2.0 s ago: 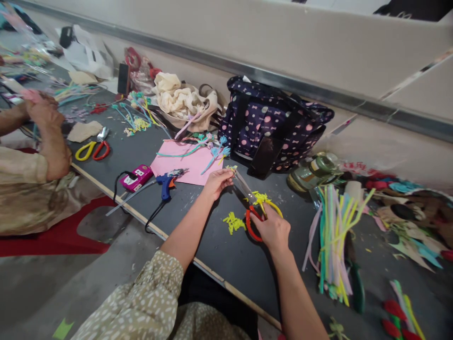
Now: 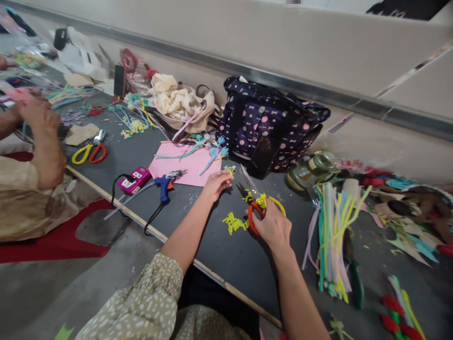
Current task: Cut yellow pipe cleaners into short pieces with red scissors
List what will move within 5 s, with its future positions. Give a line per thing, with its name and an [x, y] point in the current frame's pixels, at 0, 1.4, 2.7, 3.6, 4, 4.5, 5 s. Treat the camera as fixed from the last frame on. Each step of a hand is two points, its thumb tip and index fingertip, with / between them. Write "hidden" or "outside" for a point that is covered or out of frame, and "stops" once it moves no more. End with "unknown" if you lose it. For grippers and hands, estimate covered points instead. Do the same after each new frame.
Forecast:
red and yellow handled scissors: [256, 199] [269, 199] [271, 196] [268, 202] [253, 205] [254, 204] [259, 201]
short yellow pipe cleaner piece: [231, 175] [237, 181] hidden hidden hidden hidden hidden
short yellow pipe cleaner piece: hidden hidden [249, 221] [238, 177] [232, 171] [233, 171] [235, 189]
left hand: [232, 176]/[231, 174] [236, 183]/[236, 175] [248, 221]/[256, 224] [239, 178]/[237, 178] [231, 173]/[227, 171] [234, 176]/[230, 173] [231, 191]/[235, 190]
right hand: [251, 210]/[265, 202] [264, 205]/[270, 205] [264, 204]/[271, 204] [261, 207]/[267, 209] [251, 212]/[257, 205] [251, 211]/[258, 209] [254, 208]/[262, 213]

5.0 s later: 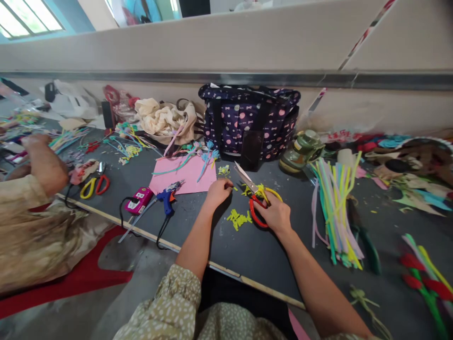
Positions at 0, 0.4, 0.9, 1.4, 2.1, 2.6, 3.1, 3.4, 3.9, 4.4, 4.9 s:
short yellow pipe cleaner piece: [233, 187] [237, 187] [236, 184] [224, 172] stops
left hand: [229, 190]/[233, 188] [235, 189]/[239, 189] [233, 188]/[238, 190] [225, 173]/[223, 175] stops

